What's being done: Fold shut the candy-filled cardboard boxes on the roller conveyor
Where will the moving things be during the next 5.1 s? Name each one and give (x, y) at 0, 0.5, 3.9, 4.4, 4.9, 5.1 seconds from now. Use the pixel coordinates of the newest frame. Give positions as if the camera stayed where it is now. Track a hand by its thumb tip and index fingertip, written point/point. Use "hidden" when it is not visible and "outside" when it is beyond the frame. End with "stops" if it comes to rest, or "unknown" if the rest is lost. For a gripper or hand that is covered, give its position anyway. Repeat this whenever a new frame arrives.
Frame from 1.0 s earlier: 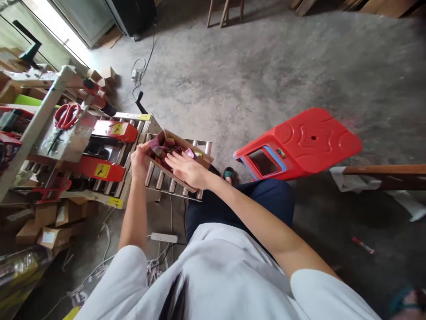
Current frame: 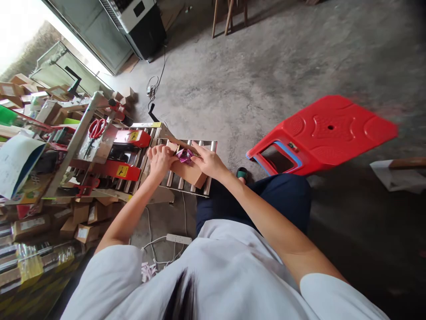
cardboard box of mixed red and yellow candy: hidden hidden hidden (254, 171) (177, 159) (180, 154)
left hand: (178, 155)/(172, 152) (186, 160)/(187, 164) outside/(410, 234) unknown

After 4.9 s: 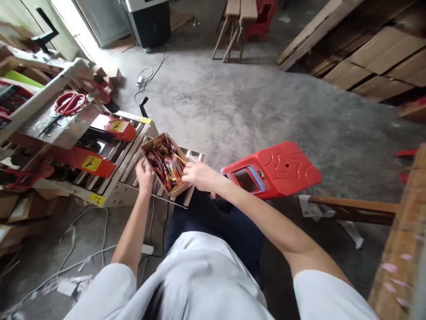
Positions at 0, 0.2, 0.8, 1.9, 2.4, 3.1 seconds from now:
cardboard box of mixed red and yellow candy: (166, 164) (174, 161) (176, 168) (177, 171) stops
left hand: (149, 159)/(147, 155) (151, 147)/(148, 137) (167, 146)/(164, 148) (175, 155)/(168, 143) (175, 155)/(172, 146) (171, 152)/(170, 143)
right hand: (187, 183)/(184, 185) (171, 189)/(168, 165) (179, 172)/(169, 167) (196, 172)/(192, 173) (177, 162)/(173, 165) (178, 165)/(177, 148)

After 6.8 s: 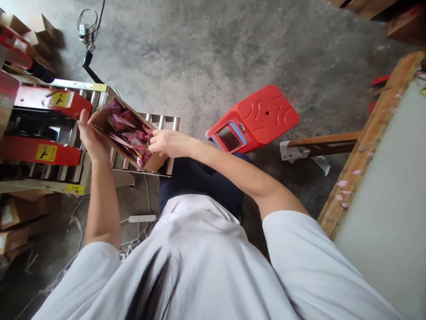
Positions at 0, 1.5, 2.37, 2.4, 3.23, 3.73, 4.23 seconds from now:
cardboard box of pink and purple candy: (128, 135) (140, 142) stops
left hand: (88, 119)/(94, 109) (116, 116)/(117, 127) (109, 113)/(114, 125) (109, 113)/(114, 125) (112, 113)/(117, 125) (121, 116)/(119, 124) (126, 116)/(120, 122)
right hand: (160, 153)/(155, 156) (131, 144)/(131, 142) (178, 163)/(178, 165) (178, 163)/(178, 166) (185, 165)/(187, 171) (146, 138)/(140, 125) (133, 150)/(129, 118)

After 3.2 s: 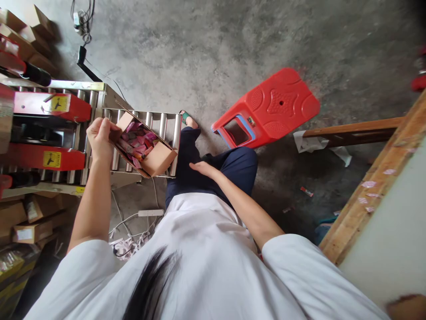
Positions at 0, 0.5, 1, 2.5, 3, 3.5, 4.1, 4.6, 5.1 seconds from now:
cardboard box of pink and purple candy: hidden hidden hidden hidden outside outside outside (239, 163) (125, 162)
left hand: (109, 118)/(115, 130) (119, 118)/(117, 128) (124, 118)/(119, 125) (169, 156)/(155, 131) unknown
right hand: (189, 164)/(192, 170) (146, 144)/(138, 129) (133, 157)/(126, 124) (183, 136)/(183, 122) (252, 167)/(250, 165) outside outside (236, 194)/(225, 186) (159, 164)/(151, 174)

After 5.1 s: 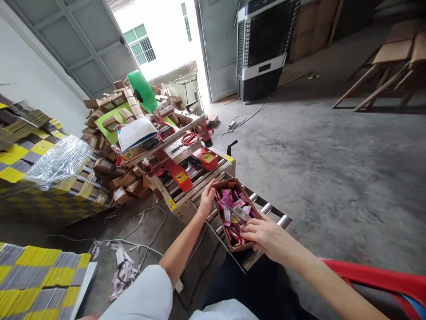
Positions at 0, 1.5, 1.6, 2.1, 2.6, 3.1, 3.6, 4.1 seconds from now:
cardboard box of pink and purple candy: (236, 215) (247, 223) (248, 221) (244, 219) (238, 212) (241, 219) (197, 169) hidden
left hand: (216, 188)/(221, 184) (238, 202)/(238, 198) (238, 202)/(238, 200) (239, 191)/(237, 192) (227, 179)/(230, 172) (260, 258)/(262, 223) (205, 169)/(203, 159) (277, 268)/(280, 240)
right hand: (253, 240)/(240, 241) (234, 214)/(231, 203) (237, 216)/(234, 204) (245, 218)/(235, 200) (222, 231)/(240, 211) (287, 231)/(279, 218) (302, 274)/(301, 269) outside

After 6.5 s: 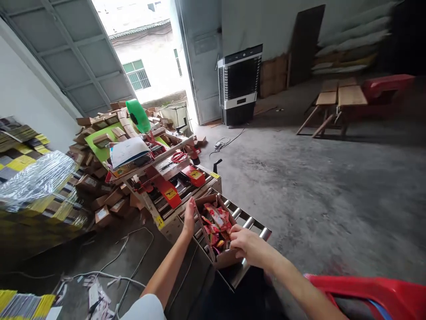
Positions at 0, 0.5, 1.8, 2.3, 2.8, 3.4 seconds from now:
cardboard box of red candy: (218, 229) (219, 222) (214, 218) (219, 226) (197, 192) hidden
left hand: (196, 202)/(202, 200) (201, 199)/(203, 198) (207, 196)/(206, 186) (232, 254)/(228, 218) (207, 197)/(204, 184) (228, 242)/(225, 221)
right hand: (237, 253)/(235, 258) (213, 229)/(213, 230) (215, 228)/(224, 211) (235, 238)/(247, 216) (274, 265)/(282, 256) outside

